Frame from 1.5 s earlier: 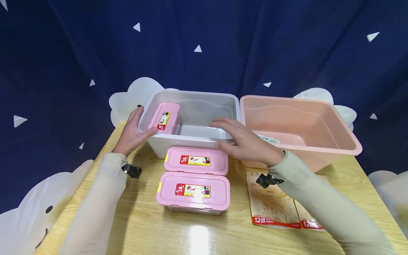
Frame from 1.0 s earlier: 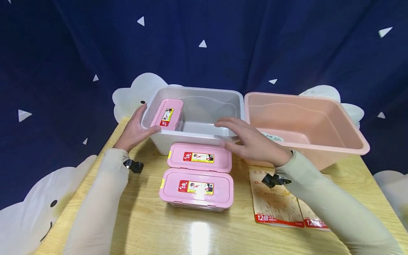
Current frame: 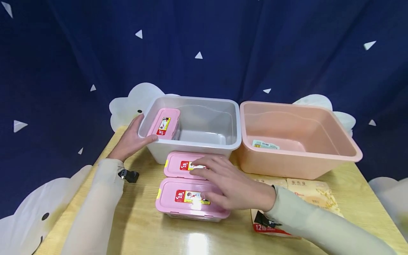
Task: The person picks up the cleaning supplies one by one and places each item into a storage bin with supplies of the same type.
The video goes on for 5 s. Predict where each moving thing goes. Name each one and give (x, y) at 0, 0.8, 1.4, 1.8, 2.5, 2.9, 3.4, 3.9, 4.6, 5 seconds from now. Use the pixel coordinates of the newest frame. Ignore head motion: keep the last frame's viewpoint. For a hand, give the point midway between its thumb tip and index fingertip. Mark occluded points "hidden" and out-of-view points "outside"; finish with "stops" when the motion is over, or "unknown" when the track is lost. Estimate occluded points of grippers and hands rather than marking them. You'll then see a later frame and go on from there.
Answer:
pink-lidded laundry pod box: (193, 200) (193, 200) (193, 199) (193, 199) (192, 204) (193, 205) (193, 203) (193, 203) (194, 202) (202, 200)
right hand: (198, 183) (198, 198) (193, 208) (188, 203) (188, 211) (187, 212) (187, 210) (186, 210) (189, 209) (201, 206)

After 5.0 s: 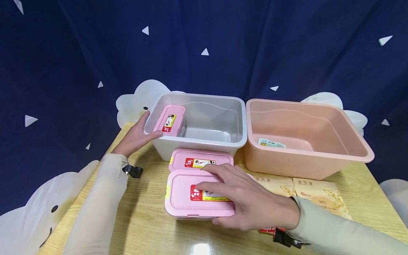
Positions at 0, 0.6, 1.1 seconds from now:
pink-lidded laundry pod box: (207, 197) (217, 174) (219, 164)
right hand: (206, 203) (217, 183) (218, 172)

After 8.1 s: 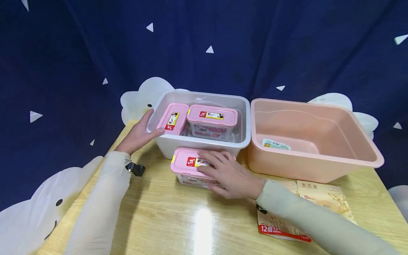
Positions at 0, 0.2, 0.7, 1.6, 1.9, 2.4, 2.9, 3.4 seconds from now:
pink-lidded laundry pod box: (202, 169) (202, 169) (202, 171) (200, 172) (201, 174) (225, 159) (237, 128) (227, 114)
right hand: (204, 176) (204, 176) (202, 178) (198, 177) (200, 180) (235, 167) (246, 138) (234, 118)

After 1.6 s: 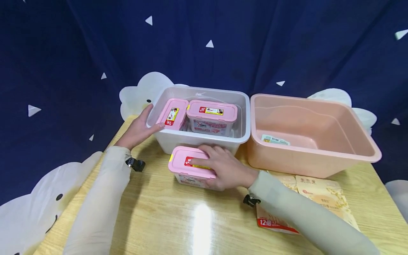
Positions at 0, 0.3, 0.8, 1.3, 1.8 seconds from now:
pink-lidded laundry pod box: (200, 167) (201, 168) (225, 153) (238, 122) (227, 109)
right hand: (198, 172) (200, 174) (235, 161) (247, 133) (235, 113)

